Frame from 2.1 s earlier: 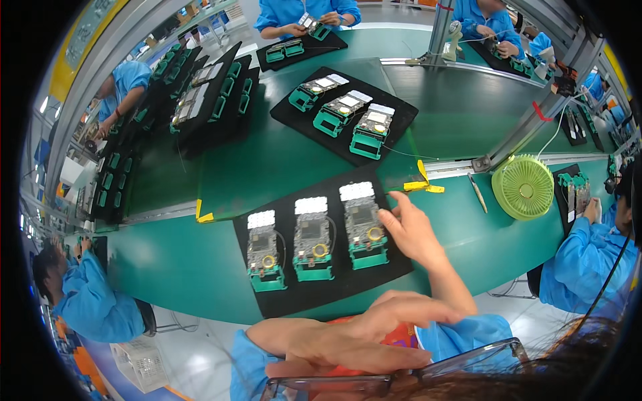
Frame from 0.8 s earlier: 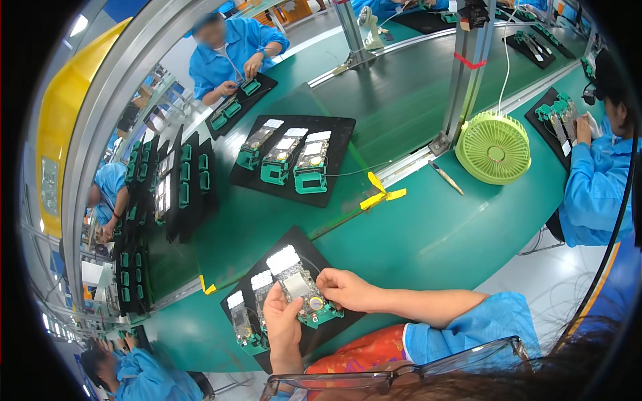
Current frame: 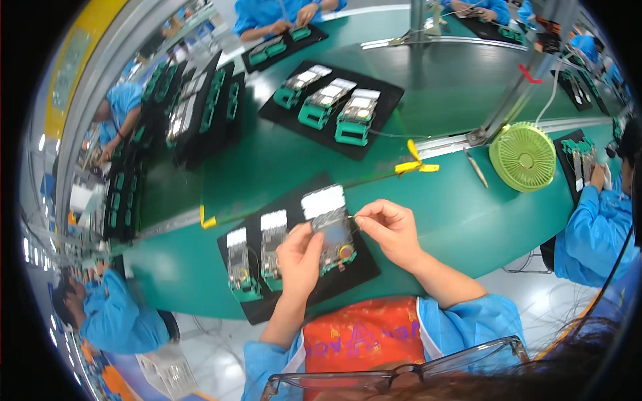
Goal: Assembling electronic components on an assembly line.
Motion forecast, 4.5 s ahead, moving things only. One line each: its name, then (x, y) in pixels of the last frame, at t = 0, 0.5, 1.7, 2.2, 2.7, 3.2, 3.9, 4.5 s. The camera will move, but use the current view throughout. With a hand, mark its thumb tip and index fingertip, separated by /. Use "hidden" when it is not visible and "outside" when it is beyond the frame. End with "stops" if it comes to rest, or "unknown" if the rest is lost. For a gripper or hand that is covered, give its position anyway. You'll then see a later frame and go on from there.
black foam tray: (296, 251) (296, 251) (296, 251) (296, 251) (296, 251) (296, 255) (313, 152) (435, 73)
circuit board with green frame: (331, 229) (356, 231) (354, 237) (315, 238) (304, 233) (307, 240) (358, 136) (446, 69)
left hand: (320, 235)/(323, 223) (339, 243)/(341, 233) (339, 250)/(338, 246) (300, 241)/(298, 229) (229, 268)/(212, 265) (215, 278)/(230, 273) (207, 357)/(207, 333) (224, 369)/(230, 348)
right hand: (357, 220)/(358, 216) (351, 237)/(353, 235) (350, 246)/(352, 244) (351, 234)/(351, 220) (355, 227)/(358, 203) (351, 236)/(331, 209) (404, 167)/(398, 135) (460, 112)/(474, 98)

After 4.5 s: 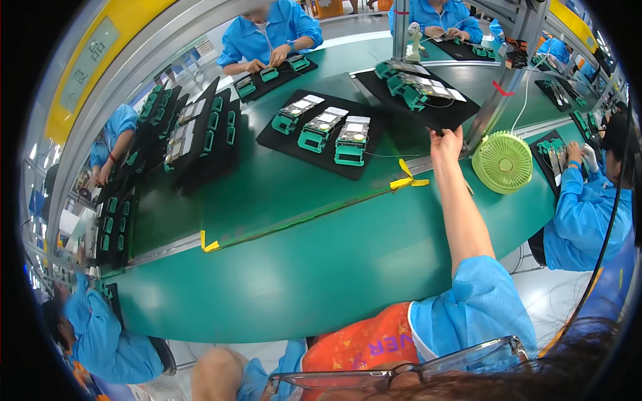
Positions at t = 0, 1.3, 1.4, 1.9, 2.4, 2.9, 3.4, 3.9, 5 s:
black foam tray: (416, 95) (411, 112) stops
black foam tray: (321, 132) (316, 133) (316, 133) (315, 131) (307, 151) (327, 225) (339, 239) stops
circuit board with green frame: (426, 90) (428, 116) stops
circuit board with green frame: (296, 112) (288, 117) (288, 117) (286, 119) (269, 145) (275, 238) (294, 258) (266, 295) (255, 292)
circuit board with green frame: (322, 128) (316, 128) (317, 127) (317, 127) (309, 148) (337, 224) (344, 240) stops
circuit board with green frame: (352, 140) (350, 138) (352, 138) (352, 137) (349, 151) (374, 209) (375, 223) stops
left hand: (255, 383)/(263, 357) (238, 396)/(229, 367) (239, 396)/(229, 369) (240, 390)/(229, 362) (256, 390)/(252, 362) (290, 336)/(290, 304) (299, 249)/(286, 234) (284, 289)/(286, 278) (287, 287)/(288, 281)
right hand: (441, 128)/(452, 114) (314, 167)/(313, 159) (314, 168)/(311, 160) (315, 165)/(307, 157) (324, 190)/(308, 180) (381, 269)/(367, 263) (375, 279)/(371, 273) (310, 262)/(312, 261) (292, 283)/(292, 283)

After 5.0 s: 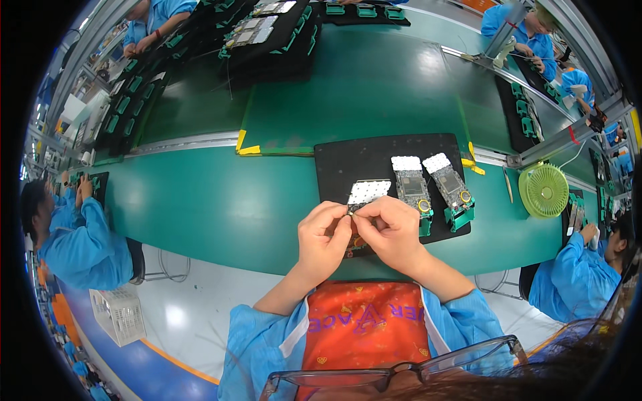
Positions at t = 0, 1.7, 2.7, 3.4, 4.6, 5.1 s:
circuit board with green frame: (363, 213) (395, 186) stops
circuit board with green frame: (412, 191) (412, 191) (402, 198) (430, 198) (436, 198) (438, 200)
circuit board with green frame: (449, 189) (455, 187) (502, 172) stops
left hand: (344, 219)/(349, 213) (397, 199)/(377, 166) (383, 195)/(384, 186) (405, 206)/(407, 201) (409, 206)/(410, 202) (410, 210)/(415, 207)
right hand: (360, 216)/(364, 216) (445, 178)/(447, 161) (438, 178)/(436, 177) (421, 204)/(426, 204) (422, 206)/(427, 207) (420, 209)/(424, 207)

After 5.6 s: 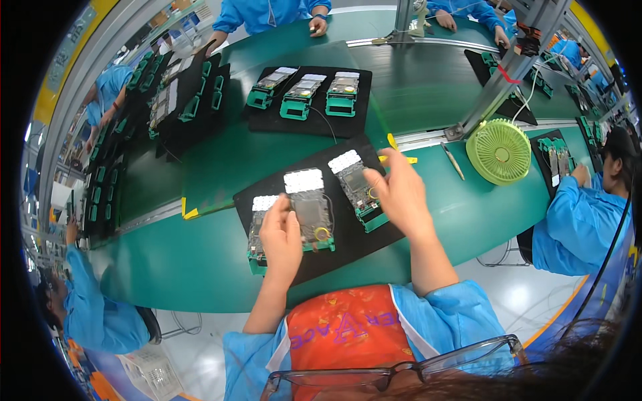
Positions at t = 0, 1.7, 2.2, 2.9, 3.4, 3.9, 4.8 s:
black foam tray: (319, 209) (319, 209) (319, 209) (319, 209) (319, 209) (319, 209) (283, 231)
circuit board with green frame: (262, 231) (262, 231) (262, 231) (262, 231) (262, 231) (262, 231) (224, 250)
circuit board with green frame: (311, 211) (262, 221) (262, 221) (262, 221) (262, 221) (262, 221) (259, 230)
circuit board with green frame: (359, 188) (304, 214) (317, 215) (318, 215) (318, 217) (315, 222) (284, 225)
left hand: (295, 216)/(284, 197) (306, 216)/(307, 205) (321, 222)/(320, 212) (322, 222)/(322, 214) (320, 222)/(321, 214) (325, 222)/(324, 218) (231, 259)/(215, 256)
right hand: (367, 175)/(381, 159) (340, 202)/(335, 198) (331, 218)/(332, 215) (333, 217)/(334, 215) (333, 219)/(335, 216) (335, 219)/(338, 220) (348, 204)/(351, 195)

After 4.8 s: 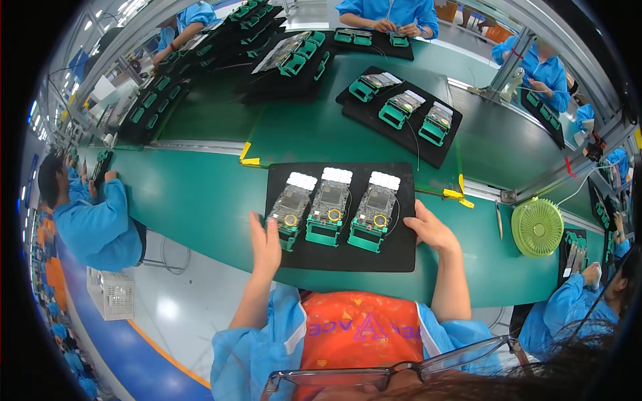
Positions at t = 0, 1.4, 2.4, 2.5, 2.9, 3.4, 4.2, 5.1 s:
black foam tray: (341, 217) (498, 142) (503, 142) stops
black foam tray: (399, 115) (399, 115) (392, 165) (391, 180) (392, 212) stops
circuit board with green frame: (289, 209) (502, 117) (507, 120) stops
circuit board with green frame: (329, 206) (505, 131) (512, 134) stops
circuit board with green frame: (374, 210) (507, 150) (514, 152) stops
circuit board with green frame: (373, 85) (373, 85) (360, 139) (356, 157) (356, 202) (351, 223) (365, 228) (366, 229)
circuit board with green frame: (401, 108) (401, 108) (397, 163) (397, 178) (402, 210) (402, 199) stops
left hand: (274, 221)/(255, 211) (342, 239)/(345, 234) (342, 241)/(344, 234) (334, 234)/(335, 224) (346, 201)/(335, 181) (340, 227)/(348, 207) (348, 230)/(354, 223) (349, 231)/(350, 230)
right hand: (406, 218)/(408, 212) (497, 164)/(508, 169) (397, 213)/(390, 199) (401, 233)/(393, 222) (417, 265)/(414, 257) (392, 212)/(383, 207) (362, 231)/(365, 229) (364, 239)/(362, 232)

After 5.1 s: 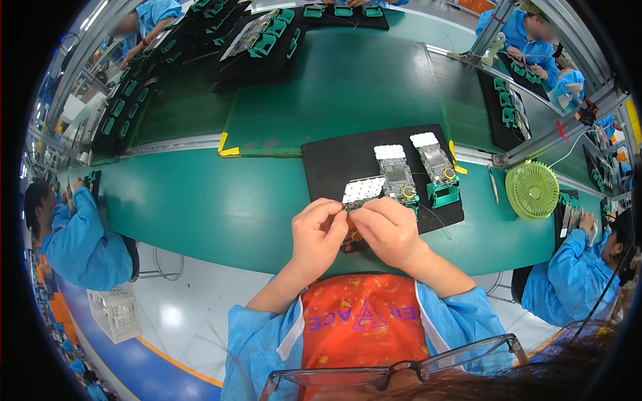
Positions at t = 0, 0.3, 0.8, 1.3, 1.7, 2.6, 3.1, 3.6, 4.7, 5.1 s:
black foam tray: (382, 183) (382, 183) (382, 183) (382, 183) (382, 183) (367, 186) (348, 189) stops
circuit board with green frame: (359, 210) (360, 209) (362, 212) (365, 212) (368, 213) (297, 180) stops
circuit board with green frame: (396, 176) (396, 176) (396, 176) (396, 176) (396, 176) (396, 176) (351, 194) (342, 209) (377, 207) (380, 205)
left hand: (341, 213)/(343, 212) (342, 217)/(342, 214) (341, 218)/(343, 214) (344, 220)/(346, 215) (348, 222)/(350, 216) (360, 198)/(347, 167) (335, 196)/(322, 169) (326, 216)/(324, 198) (349, 221)/(350, 215) (349, 221)/(349, 217)
right hand: (359, 220)/(357, 214) (360, 220)/(358, 213) (361, 223)/(359, 215) (360, 221)/(363, 216) (362, 220)/(366, 217) (444, 183)/(459, 173) (376, 256)/(375, 247) (380, 223)/(388, 219) (363, 219)/(366, 217) (362, 220)/(366, 219)

